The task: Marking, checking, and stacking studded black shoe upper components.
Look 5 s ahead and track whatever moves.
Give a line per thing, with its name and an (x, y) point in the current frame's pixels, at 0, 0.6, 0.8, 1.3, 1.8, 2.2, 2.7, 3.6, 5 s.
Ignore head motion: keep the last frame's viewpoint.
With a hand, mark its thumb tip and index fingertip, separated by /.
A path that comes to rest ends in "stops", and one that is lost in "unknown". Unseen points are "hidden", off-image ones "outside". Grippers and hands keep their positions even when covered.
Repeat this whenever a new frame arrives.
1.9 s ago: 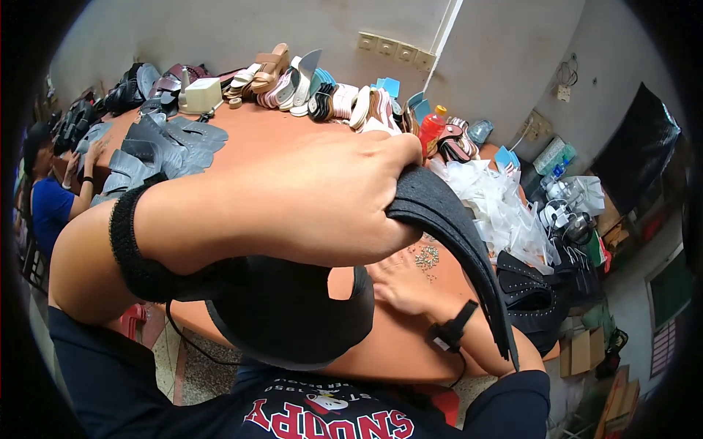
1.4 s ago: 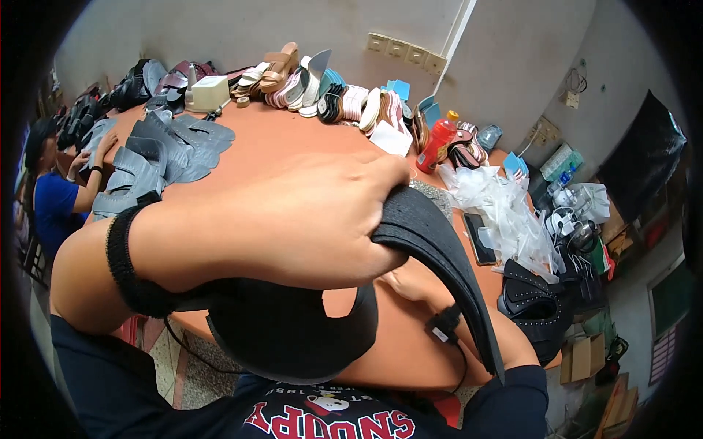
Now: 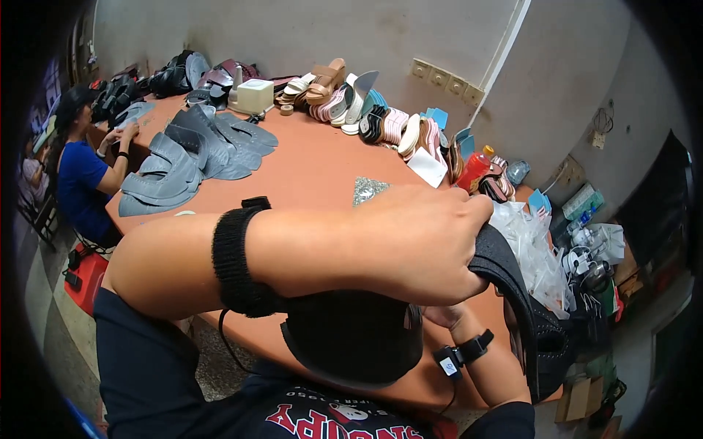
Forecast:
stack of plain dark U-shaped shoe uppers: (357, 329) (325, 326) (320, 319) (325, 309) (319, 278) (322, 270) stops
left hand: (466, 270)/(459, 226) (364, 287)/(357, 254) (358, 297)/(359, 254) (298, 317)/(325, 281) (335, 350)/(351, 326) (360, 318)/(370, 302) (360, 321)/(372, 314) (360, 316)/(373, 306) (360, 331)/(374, 317)
right hand: (420, 278)/(393, 277) (409, 328)/(411, 323) (409, 327)/(412, 320) (383, 372)/(386, 335) (396, 366)/(397, 346) (420, 323)/(430, 311) (406, 363)/(406, 348) (407, 357)/(412, 342) (417, 337)/(433, 322)

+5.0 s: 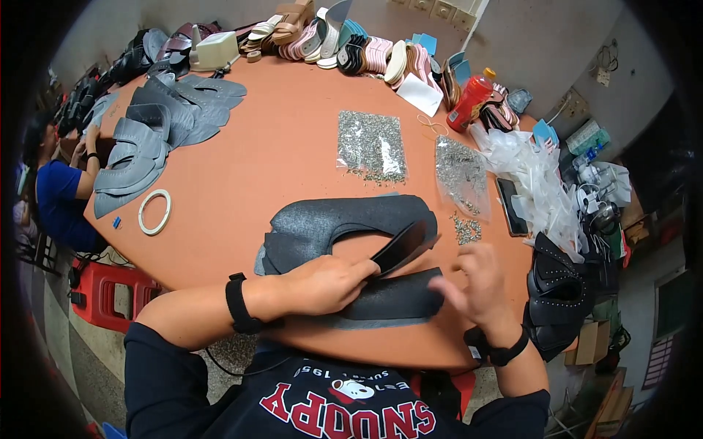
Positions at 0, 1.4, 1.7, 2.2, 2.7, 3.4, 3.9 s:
stack of plain dark U-shaped shoe uppers: (313, 230) (315, 231) (317, 229) (317, 229) (316, 230) (321, 227) (326, 223)
left hand: (363, 293)/(378, 274) (368, 310)/(370, 289) (358, 288)/(377, 273) (368, 317)/(371, 293) (367, 321)/(372, 295) (364, 288)/(377, 267) (316, 316)/(356, 275)
right hand: (429, 293)/(447, 274) (440, 283)/(442, 268) (420, 327)/(425, 299) (429, 315)/(426, 302) (431, 297)/(428, 281) (436, 293)/(434, 276) (406, 332)/(404, 292)

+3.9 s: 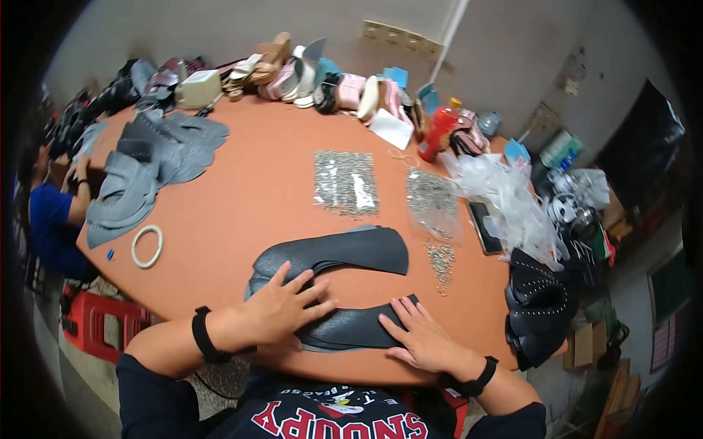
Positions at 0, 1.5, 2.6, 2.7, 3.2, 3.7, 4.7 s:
stack of plain dark U-shaped shoe uppers: (302, 258) (299, 328) (316, 323) (294, 311) (295, 303) (291, 311) (297, 271)
left hand: (300, 344)/(333, 305) (344, 282)/(347, 243) (346, 260)/(354, 245) (341, 255)/(349, 239) (329, 241)/(350, 226) (337, 257)/(347, 237) (533, 300)/(544, 285)
right hand: (387, 354)/(381, 317) (379, 280)/(370, 228) (358, 216)/(359, 216) (366, 205)/(367, 205) (374, 200)/(371, 194) (363, 223)/(364, 220) (529, 343)/(544, 324)

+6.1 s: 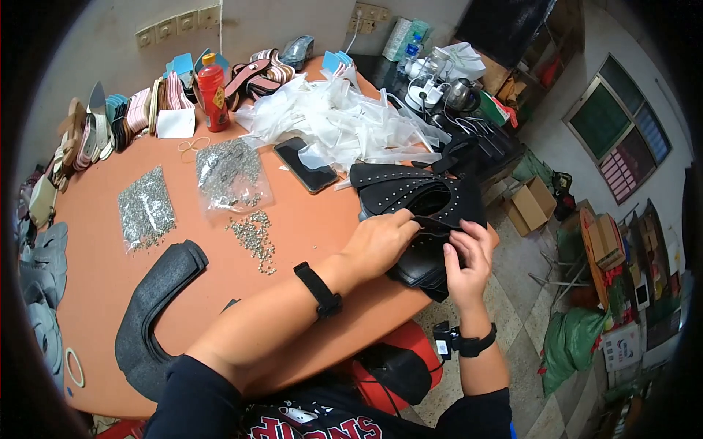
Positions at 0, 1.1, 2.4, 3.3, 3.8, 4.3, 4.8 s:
right hand: (447, 245)/(454, 234) (409, 288)/(419, 269) (407, 286)/(417, 267) (421, 259)/(436, 256) (418, 257)/(421, 256) (407, 279)/(419, 265) (433, 247)/(437, 247)

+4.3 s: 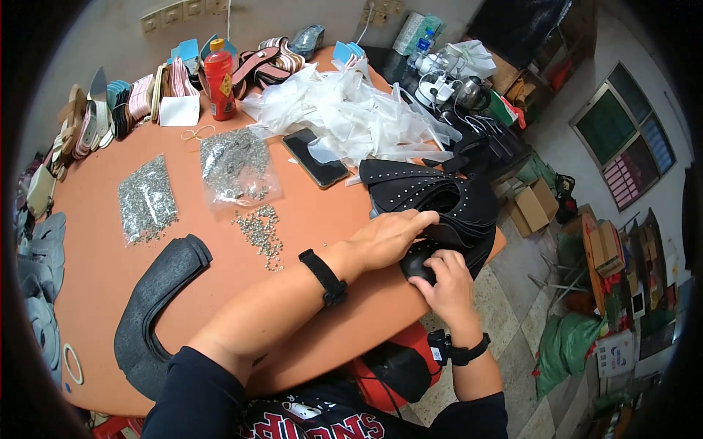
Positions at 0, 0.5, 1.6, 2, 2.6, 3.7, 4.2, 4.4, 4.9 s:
left hand: (420, 236)/(432, 222) (428, 252)/(433, 242) (422, 245)/(432, 236) (427, 254)/(436, 245) (426, 253)/(435, 244) (432, 253)/(443, 246) (427, 258)/(436, 253) (431, 253)/(446, 244) (432, 256)/(453, 250)
right hand: (416, 280)/(429, 266) (445, 250)/(449, 250) (425, 290)/(432, 280) (447, 253)/(454, 255) (445, 259)/(450, 261) (435, 287)/(445, 280) (450, 262)/(459, 259) (440, 290)/(450, 276) (455, 259)/(461, 260)

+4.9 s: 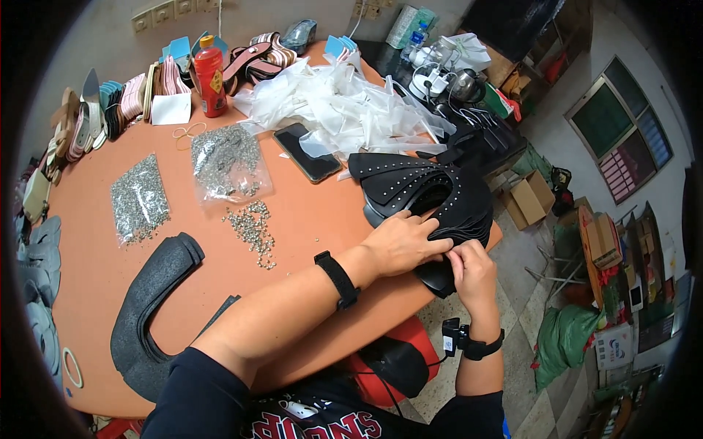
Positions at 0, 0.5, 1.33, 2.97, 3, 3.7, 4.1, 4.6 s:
right hand: (450, 252)/(455, 253) (448, 285)/(451, 274) (455, 282)/(460, 276) (452, 296)/(457, 277) (452, 296)/(457, 277) (459, 289)/(463, 279) (461, 269)/(468, 263) (457, 282)/(462, 274)

